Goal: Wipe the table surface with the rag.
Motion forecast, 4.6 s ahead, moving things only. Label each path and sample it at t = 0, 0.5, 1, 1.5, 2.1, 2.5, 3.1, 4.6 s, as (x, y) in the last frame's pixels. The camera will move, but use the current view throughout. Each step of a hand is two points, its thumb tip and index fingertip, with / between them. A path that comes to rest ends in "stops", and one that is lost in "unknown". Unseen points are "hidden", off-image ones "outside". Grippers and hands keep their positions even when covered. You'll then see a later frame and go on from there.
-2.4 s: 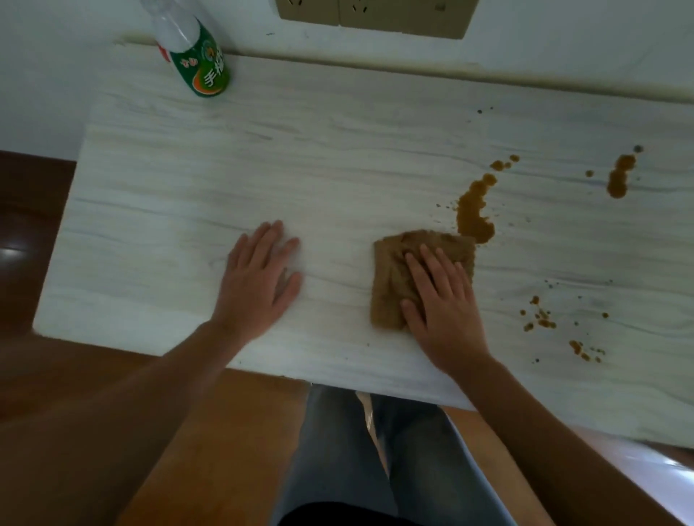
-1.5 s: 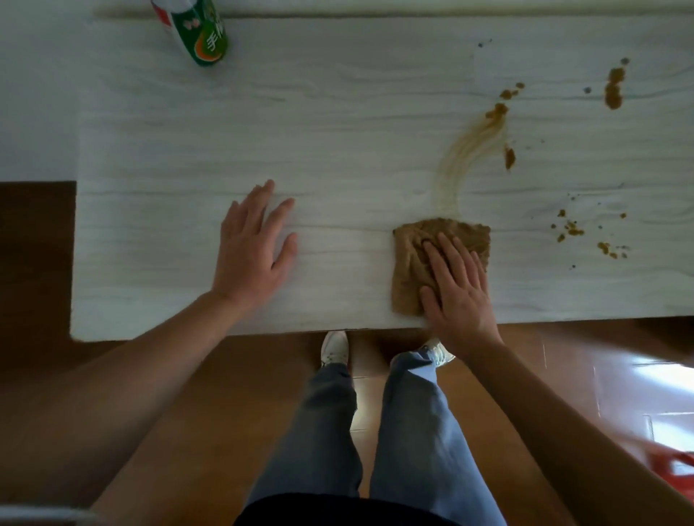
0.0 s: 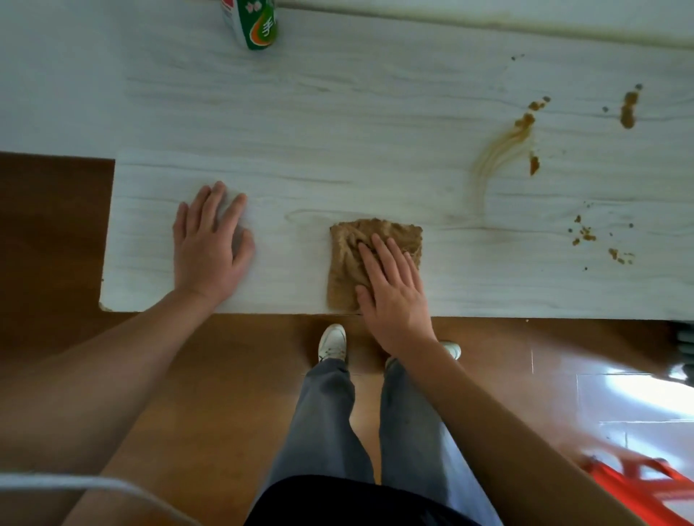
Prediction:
brown rag: (374, 264) (423, 213) (516, 215) (512, 199) (492, 127) (545, 126) (483, 126) (418, 58)
left hand: (245, 231)/(236, 197) (320, 219)/(311, 185) (378, 199)/(363, 172) (429, 180)/(409, 150) stops
right hand: (362, 285)/(367, 246) (402, 222)/(424, 187) (502, 234)/(514, 201) (506, 220)/(504, 183) (473, 148)/(479, 118) (534, 145)/(539, 113) (474, 150)/(473, 115) (410, 77)/(406, 50)

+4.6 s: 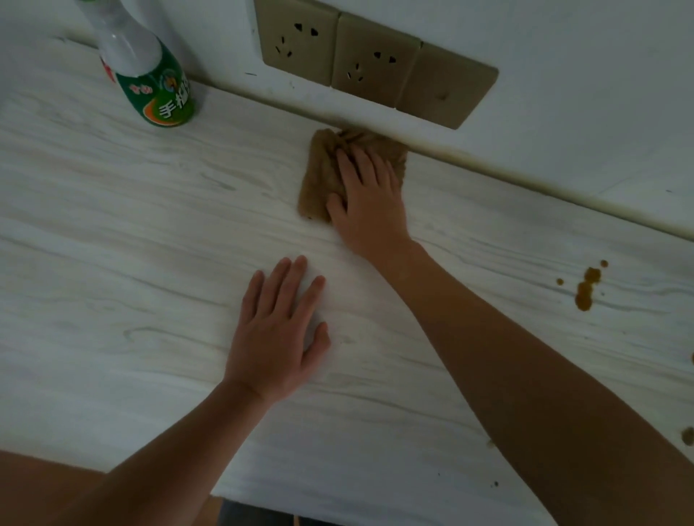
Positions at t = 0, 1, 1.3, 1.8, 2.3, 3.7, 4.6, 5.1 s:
brown rag: (352, 176) (278, 194) (200, 189) (273, 188) (230, 282) (648, 344) (614, 273) (558, 344)
left hand: (320, 320)/(314, 276) (115, 290)/(118, 250) (115, 293)/(116, 245) (117, 294)/(119, 246) (112, 296)/(118, 250) (457, 344)/(447, 301) stops
right hand: (335, 195)/(344, 161) (245, 207)/(272, 174) (166, 205)/(192, 170) (249, 204)/(273, 169) (207, 306)/(225, 258) (626, 352)/(653, 321) (600, 289)/(607, 255) (547, 366)/(547, 324)

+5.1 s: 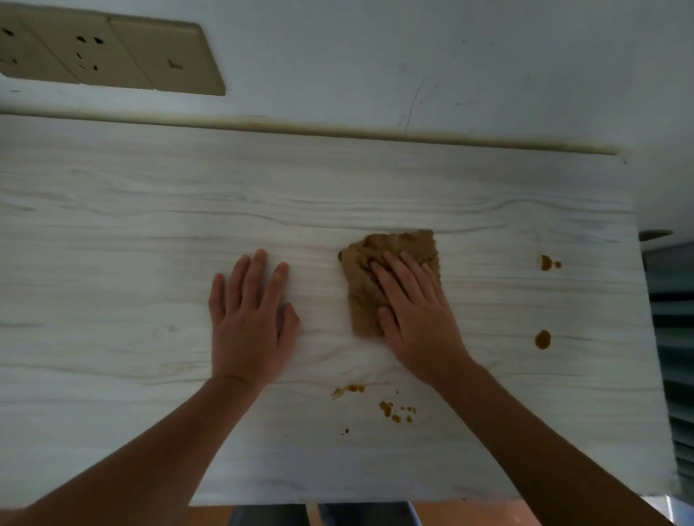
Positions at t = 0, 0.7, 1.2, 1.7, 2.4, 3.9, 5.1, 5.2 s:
brown rag: (391, 282) (370, 229) (502, 265) (424, 278) (598, 292) (597, 250) (534, 431) (561, 412)
left hand: (286, 303)/(275, 266) (283, 305)/(275, 265) (284, 305)/(275, 265) (287, 306)/(275, 268) (475, 308)/(455, 271) (476, 305)/(459, 267) (475, 312)/(457, 269) (474, 311)/(457, 270)
right hand: (384, 306)/(379, 265) (349, 249)/(359, 211) (479, 275)/(500, 246) (419, 298)/(418, 257) (587, 314)/(585, 275) (579, 269)/(590, 234) (512, 450)/(533, 409) (534, 425)/(561, 388)

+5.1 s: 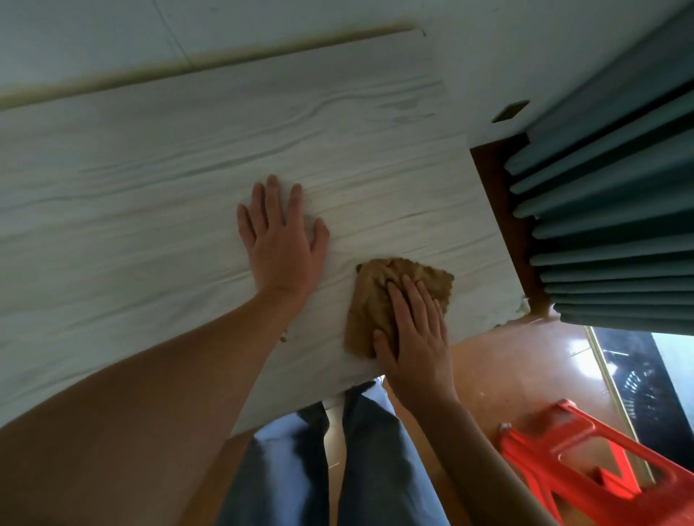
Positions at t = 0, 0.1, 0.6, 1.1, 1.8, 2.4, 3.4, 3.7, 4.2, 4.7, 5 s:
brown rag: (397, 307) (416, 282) (368, 188) (398, 197) (397, 200) (421, 115) (285, 340) (269, 288) (280, 337) (154, 397) (264, 372)
left hand: (315, 221)/(290, 187) (314, 221)/(291, 188) (316, 219)/(289, 189) (249, 227)/(225, 191) (244, 225)/(226, 187) (244, 224)/(227, 188) (99, 320)/(95, 282) (41, 386)/(26, 344) stops
right hand: (381, 329)/(395, 289) (396, 301)/(414, 262) (350, 211)/(355, 173) (380, 220)/(393, 177) (386, 223)/(388, 182) (411, 135)/(420, 103) (267, 369)/(274, 321) (240, 314)/(266, 269) (272, 367)/(274, 319) (133, 433)/(142, 376) (249, 402)/(265, 351)

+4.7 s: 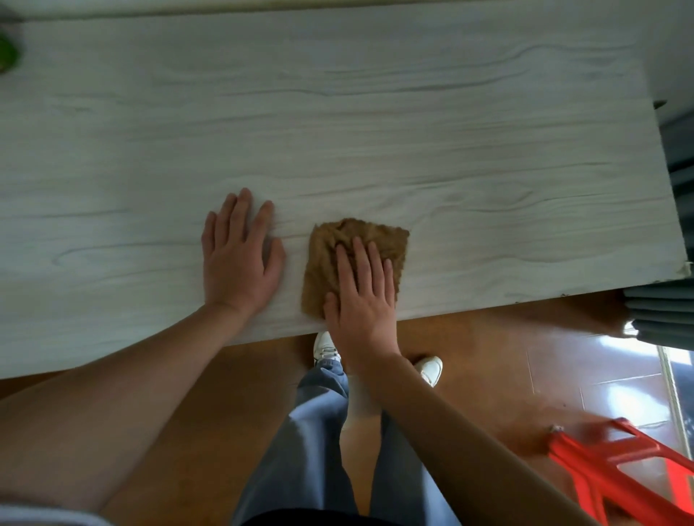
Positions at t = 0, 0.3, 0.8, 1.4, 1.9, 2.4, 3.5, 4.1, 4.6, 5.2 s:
brown rag: (354, 269) (445, 270) (385, 273) (622, 271) (643, 264) (633, 188) (568, 245) (550, 254) (300, 293) (392, 271)
left hand: (274, 238)/(262, 202) (272, 238)/(262, 203) (272, 238)/(263, 204) (479, 258)/(461, 221) (505, 238)/(491, 202) (506, 235)/(492, 198) (499, 234)/(489, 198) (456, 243)/(447, 212) (167, 281)/(151, 245) (166, 280)/(149, 242)
right hand: (335, 293)/(345, 250) (429, 292)/(445, 253) (364, 298)/(378, 256) (604, 286)/(624, 252) (624, 280)/(645, 245) (618, 202)/(637, 169) (554, 269)/(561, 229) (526, 272)/(549, 237) (280, 321)/(294, 274) (375, 292)/(392, 250)

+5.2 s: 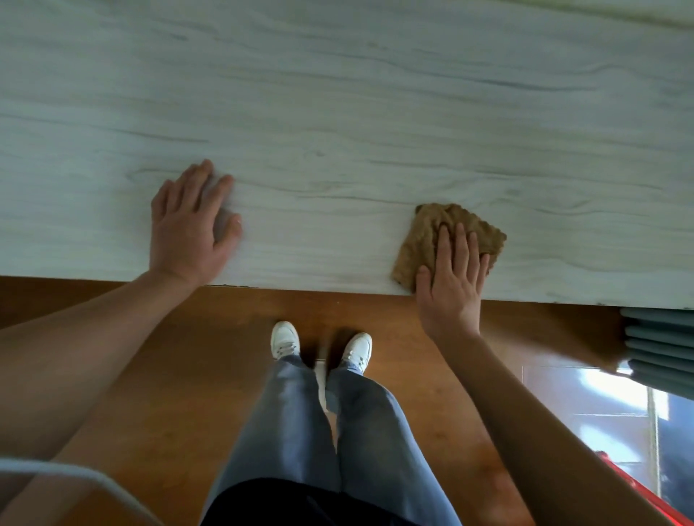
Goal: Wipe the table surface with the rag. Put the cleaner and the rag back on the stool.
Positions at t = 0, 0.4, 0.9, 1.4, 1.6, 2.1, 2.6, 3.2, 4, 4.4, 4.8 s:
brown rag: (447, 249) (332, 238) (93, 217) (43, 210) (41, 185) outside (152, 61) outside (125, 102) (141, 111) (135, 121)
left hand: (234, 215)/(222, 177) (228, 212)/(223, 180) outside outside outside outside (14, 136)/outside (12, 136)/outside (44, 73)/(16, 39) outside outside
right hand: (427, 266)/(450, 229) (309, 256)/(332, 218) (69, 241)/(86, 193) (24, 238)/(38, 189) (24, 217)/(28, 168) outside (144, 86)/(151, 46) (177, 6)/outside (114, 120)/(135, 77) (118, 128)/(166, 89) (118, 150)/(141, 119)

